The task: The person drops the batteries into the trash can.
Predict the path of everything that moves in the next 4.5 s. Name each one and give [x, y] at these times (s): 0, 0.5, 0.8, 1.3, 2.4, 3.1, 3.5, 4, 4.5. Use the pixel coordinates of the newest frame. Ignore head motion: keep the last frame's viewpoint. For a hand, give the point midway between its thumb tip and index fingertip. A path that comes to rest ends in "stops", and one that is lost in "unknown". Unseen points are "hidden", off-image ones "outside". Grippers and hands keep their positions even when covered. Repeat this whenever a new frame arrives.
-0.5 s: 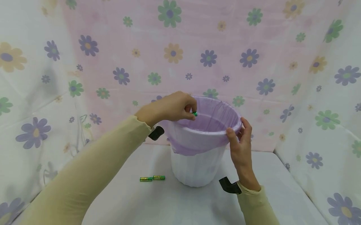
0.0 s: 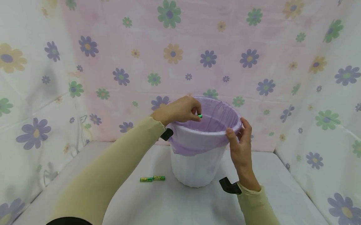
left hand: [196, 119] [197, 120] [197, 119] [195, 117] [170, 131] [156, 165] [154, 174] [150, 179] [147, 179]

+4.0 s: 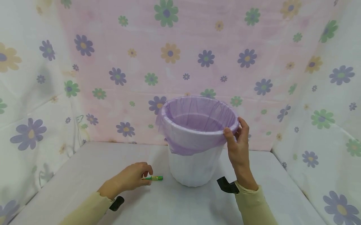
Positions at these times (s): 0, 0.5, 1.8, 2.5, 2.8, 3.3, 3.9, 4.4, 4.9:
green and gold battery: [146, 179] [145, 179] [145, 181] [147, 174] [150, 167] [153, 149] [165, 115] [184, 111] [198, 114]
left hand: [147, 180] [144, 180] [143, 183] [146, 177] [148, 170] [151, 152] [163, 121] [180, 115] [194, 118]

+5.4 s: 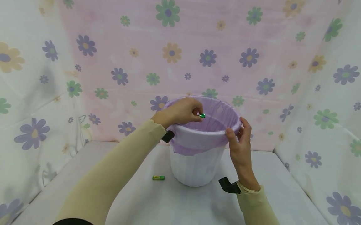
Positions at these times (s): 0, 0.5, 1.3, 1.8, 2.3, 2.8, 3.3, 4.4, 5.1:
left hand: [198, 120] [198, 119] [188, 118] [172, 126] [163, 143] [161, 162] [160, 172] [159, 180] [158, 182]

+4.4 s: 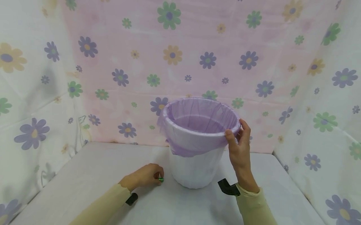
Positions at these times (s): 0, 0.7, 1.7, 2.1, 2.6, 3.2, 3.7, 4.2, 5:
green and gold battery: [160, 179] [159, 181] [164, 178] [172, 171] [178, 151] [193, 122] [197, 119] [200, 116] hidden
left hand: [158, 182] [157, 183] [162, 182] [170, 175] [176, 155] [192, 126] [194, 122] [197, 120] [199, 119]

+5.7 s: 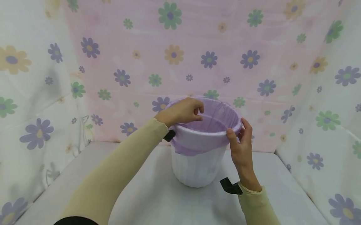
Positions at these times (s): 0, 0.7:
left hand: [199, 117] [190, 117]

